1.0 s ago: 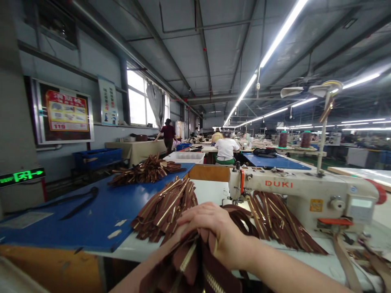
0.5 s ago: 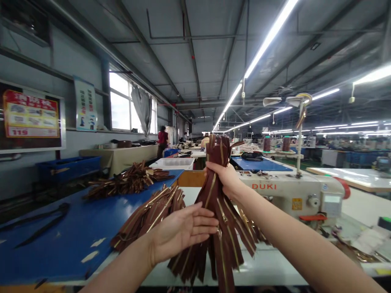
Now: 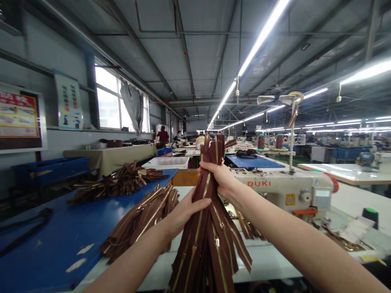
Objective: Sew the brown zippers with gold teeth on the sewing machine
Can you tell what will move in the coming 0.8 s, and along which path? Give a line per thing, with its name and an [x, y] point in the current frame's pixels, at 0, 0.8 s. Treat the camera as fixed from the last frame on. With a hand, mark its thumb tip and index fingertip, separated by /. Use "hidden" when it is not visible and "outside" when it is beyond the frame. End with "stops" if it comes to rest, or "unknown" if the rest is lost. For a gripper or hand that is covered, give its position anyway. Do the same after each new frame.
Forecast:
bundle of brown zippers with gold teeth: [208, 216] [221, 216]
left hand: [210, 200]/[210, 188] [228, 240]/[232, 237]
right hand: [198, 164]/[201, 166] [218, 191]/[215, 183]

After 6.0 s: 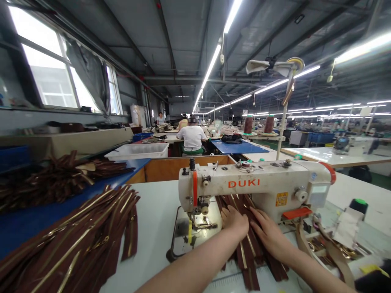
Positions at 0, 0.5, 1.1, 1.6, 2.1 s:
bundle of brown zippers with gold teeth: [249, 236] [246, 231] [249, 225] stops
left hand: [247, 214]/[236, 203] [243, 219]/[239, 204] [132, 250]/[141, 235] unknown
right hand: [253, 221]/[248, 208] [254, 222]/[249, 208] [227, 256]/[219, 237] [231, 250]/[223, 244] [232, 245]/[226, 235]

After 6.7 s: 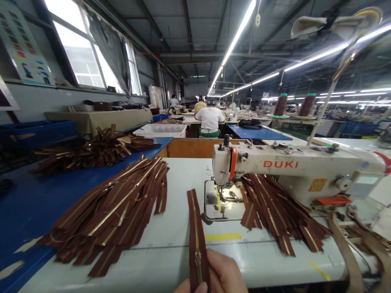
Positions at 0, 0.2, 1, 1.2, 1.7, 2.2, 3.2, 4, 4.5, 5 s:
single brown zipper with gold teeth: [197, 248] [208, 245] [196, 236] [204, 220] [214, 217] [213, 211] [205, 245] [209, 248] [206, 221] [216, 214]
right hand: [202, 252]/[195, 268] [201, 228]/[198, 247] [199, 240]/[193, 253] [211, 227]/[203, 242] [219, 226]/[222, 235] [217, 227]/[221, 233] [207, 234]/[205, 247] [205, 234]/[194, 241] [213, 229]/[209, 243] [220, 214]/[221, 218]

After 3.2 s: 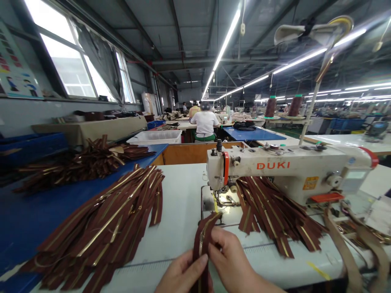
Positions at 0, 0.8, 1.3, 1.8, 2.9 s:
single brown zipper with gold teeth: [202, 256] [206, 260] [203, 231] [214, 221] [214, 211]
right hand: [203, 244]/[202, 259] [201, 245]/[191, 253] [209, 239]/[206, 253] [218, 221]/[219, 225] [224, 215]/[219, 218]

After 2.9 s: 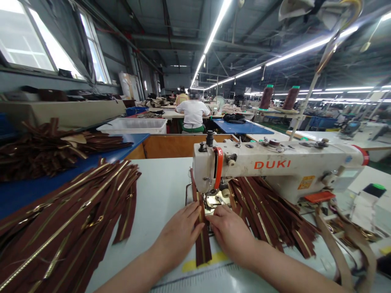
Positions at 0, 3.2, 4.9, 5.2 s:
left hand: [201, 223]/[205, 209] [208, 222]/[210, 210] [208, 234]/[209, 215] [208, 236]/[209, 215]
right hand: [213, 223]/[206, 226] [205, 191]/[200, 187] [218, 196]/[215, 199] [216, 229]/[209, 227]

